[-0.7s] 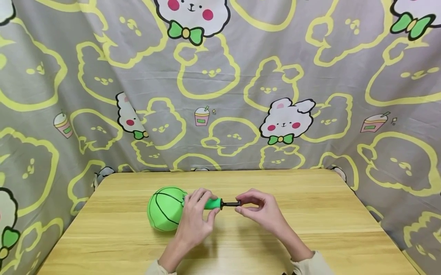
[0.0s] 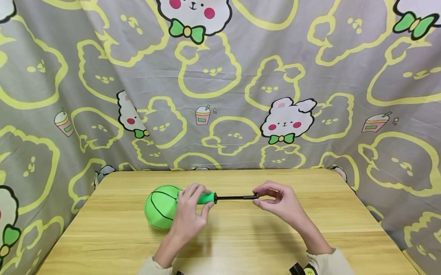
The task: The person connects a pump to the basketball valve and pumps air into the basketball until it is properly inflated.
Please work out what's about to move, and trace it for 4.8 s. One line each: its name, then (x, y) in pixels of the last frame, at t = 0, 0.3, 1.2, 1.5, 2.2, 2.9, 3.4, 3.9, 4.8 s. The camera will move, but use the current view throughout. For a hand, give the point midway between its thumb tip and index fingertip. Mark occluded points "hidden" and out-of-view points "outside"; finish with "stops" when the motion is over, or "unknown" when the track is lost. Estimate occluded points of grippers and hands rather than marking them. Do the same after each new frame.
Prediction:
green and black hand pump: (213, 198) (212, 198) (215, 201) (215, 202) (218, 207) (218, 204) (215, 200) stops
left hand: (212, 201) (212, 201) (215, 204) (217, 205) (223, 210) (222, 208) (216, 203) stops
right hand: (255, 200) (254, 200) (243, 203) (240, 204) (232, 209) (241, 208) (253, 202) (257, 200) (245, 201)

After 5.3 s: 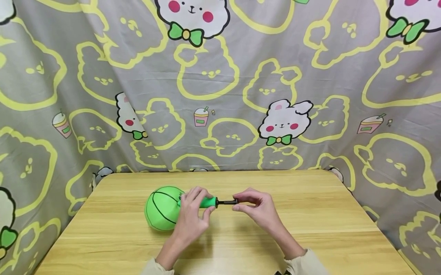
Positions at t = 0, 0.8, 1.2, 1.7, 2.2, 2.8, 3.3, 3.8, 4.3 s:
right hand: (234, 204) (229, 209) (235, 206) (246, 203) (254, 200) (252, 201) (244, 203) (237, 205) (230, 208)

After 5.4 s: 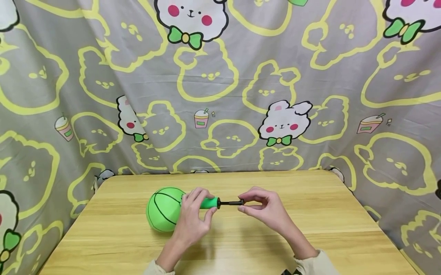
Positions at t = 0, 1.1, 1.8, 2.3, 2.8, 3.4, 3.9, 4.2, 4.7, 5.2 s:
left hand: (216, 205) (212, 204) (217, 207) (222, 212) (222, 209) (217, 206) stops
right hand: (240, 206) (253, 201) (240, 205) (231, 210) (236, 210) (246, 206) (259, 201) (259, 201) (257, 200) (249, 202)

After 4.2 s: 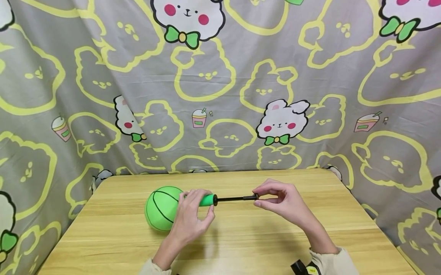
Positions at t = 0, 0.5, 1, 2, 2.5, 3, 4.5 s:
left hand: (213, 203) (214, 202) (215, 203) (223, 209) (223, 209) (220, 205) (216, 204)
right hand: (256, 200) (255, 199) (246, 201) (230, 207) (235, 208) (246, 204) (246, 201)

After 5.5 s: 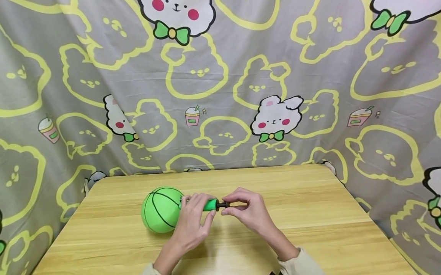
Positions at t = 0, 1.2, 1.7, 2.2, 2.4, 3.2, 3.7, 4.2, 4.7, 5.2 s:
green and black hand pump: (211, 205) (203, 198) (203, 198) (204, 199) (204, 199) (208, 203) (210, 206) (205, 197) stops
left hand: (216, 208) (205, 201) (205, 201) (206, 201) (206, 201) (213, 207) (216, 209) (207, 200) stops
right hand: (223, 208) (245, 197) (246, 198) (245, 196) (243, 196) (226, 204) (222, 208) (236, 198) (248, 194) (249, 194)

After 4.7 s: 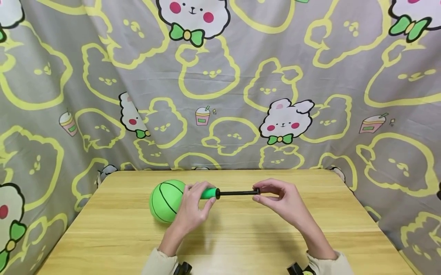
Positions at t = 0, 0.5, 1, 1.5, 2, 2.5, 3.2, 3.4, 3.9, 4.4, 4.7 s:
green and black hand pump: (215, 193) (214, 194) (215, 198) (218, 201) (220, 203) (220, 201) (219, 198) (221, 201) (221, 200) (223, 199) (224, 202)
left hand: (216, 196) (215, 197) (218, 201) (224, 205) (226, 206) (225, 205) (221, 201) (223, 204) (222, 203) (225, 202) (227, 204)
right hand: (255, 195) (256, 195) (246, 200) (238, 204) (234, 206) (244, 206) (264, 202) (267, 205) (264, 202) (257, 200) (250, 203)

